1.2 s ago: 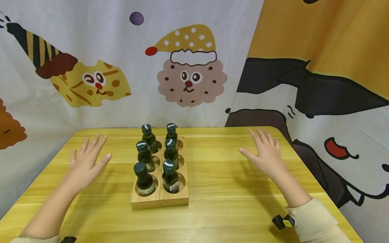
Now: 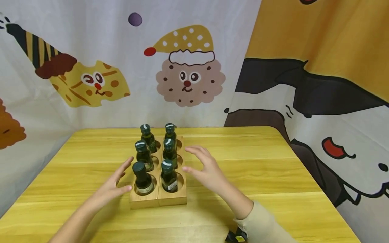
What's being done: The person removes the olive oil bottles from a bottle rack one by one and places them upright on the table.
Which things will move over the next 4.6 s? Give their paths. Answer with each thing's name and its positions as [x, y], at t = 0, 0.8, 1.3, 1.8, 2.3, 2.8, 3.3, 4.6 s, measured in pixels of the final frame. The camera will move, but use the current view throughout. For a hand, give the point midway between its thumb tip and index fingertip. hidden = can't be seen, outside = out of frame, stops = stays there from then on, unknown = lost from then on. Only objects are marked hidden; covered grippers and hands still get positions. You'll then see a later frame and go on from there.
small square green olive oil bottle: [169, 178] [169, 178] [169, 177] [169, 177] [174, 170] [186, 156] [196, 140] [197, 127]
left hand: [134, 171] [137, 185] stops
right hand: [184, 158] [166, 165] [166, 166] [165, 167] [172, 156] [185, 141] [197, 124] [197, 112]

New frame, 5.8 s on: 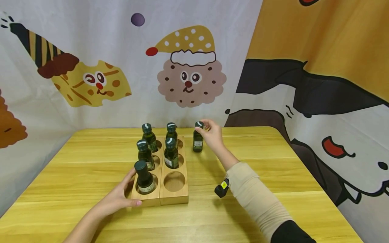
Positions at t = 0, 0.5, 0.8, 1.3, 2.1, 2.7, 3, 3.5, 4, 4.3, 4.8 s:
small square green olive oil bottle: [171, 154] [171, 154] [171, 154] [171, 154] [171, 154] [172, 154] [173, 151] [176, 145] [190, 139] [199, 135] [213, 130]
right hand: [198, 125] [199, 124] [200, 120] [184, 131] [169, 142] [169, 142] [170, 139] [174, 131] [188, 125] [199, 120] [213, 114]

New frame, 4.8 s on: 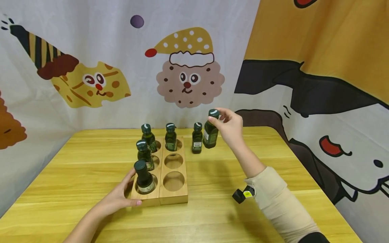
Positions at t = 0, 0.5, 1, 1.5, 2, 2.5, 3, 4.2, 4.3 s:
small square green olive oil bottle: [211, 129] [215, 124] [216, 125] [214, 130] [212, 135] stops
right hand: [212, 114] [217, 109] [217, 111] [216, 117] [214, 123] [214, 126] [214, 126] [177, 139] [170, 145]

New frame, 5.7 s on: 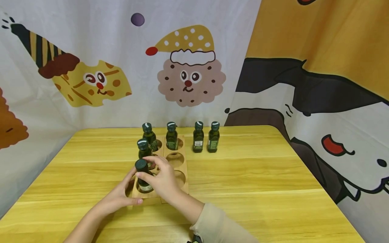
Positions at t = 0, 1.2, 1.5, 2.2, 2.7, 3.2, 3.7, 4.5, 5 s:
round dark olive oil bottle with cream label: [144, 176] [148, 172] [153, 167] [181, 155] [202, 149] [217, 144] [228, 136] [232, 130] [229, 134]
right hand: [139, 166] [144, 159] [149, 153] [180, 140] [203, 134] [220, 130] [232, 121] [236, 116] [233, 120]

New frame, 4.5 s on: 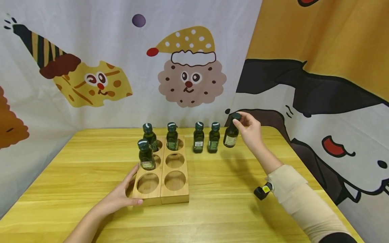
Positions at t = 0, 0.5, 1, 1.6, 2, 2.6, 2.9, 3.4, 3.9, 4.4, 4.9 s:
round dark olive oil bottle with cream label: [232, 131] [230, 134] [228, 137] stops
right hand: [236, 117] [234, 121] [231, 124] [232, 126] [236, 121] [218, 115] [200, 116] [179, 123] [173, 125] stops

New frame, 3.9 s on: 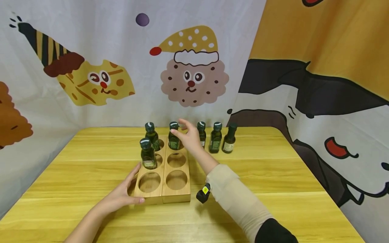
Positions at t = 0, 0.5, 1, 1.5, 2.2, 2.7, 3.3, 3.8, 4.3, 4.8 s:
small square green olive oil bottle: [174, 136] [174, 136] [174, 136] [174, 134] [178, 127] [183, 127] [194, 131] [198, 138] [201, 145] [202, 149]
right hand: [175, 124] [173, 124] [173, 124] [172, 120] [176, 112] [182, 111] [194, 115] [198, 123] [202, 130] [202, 136]

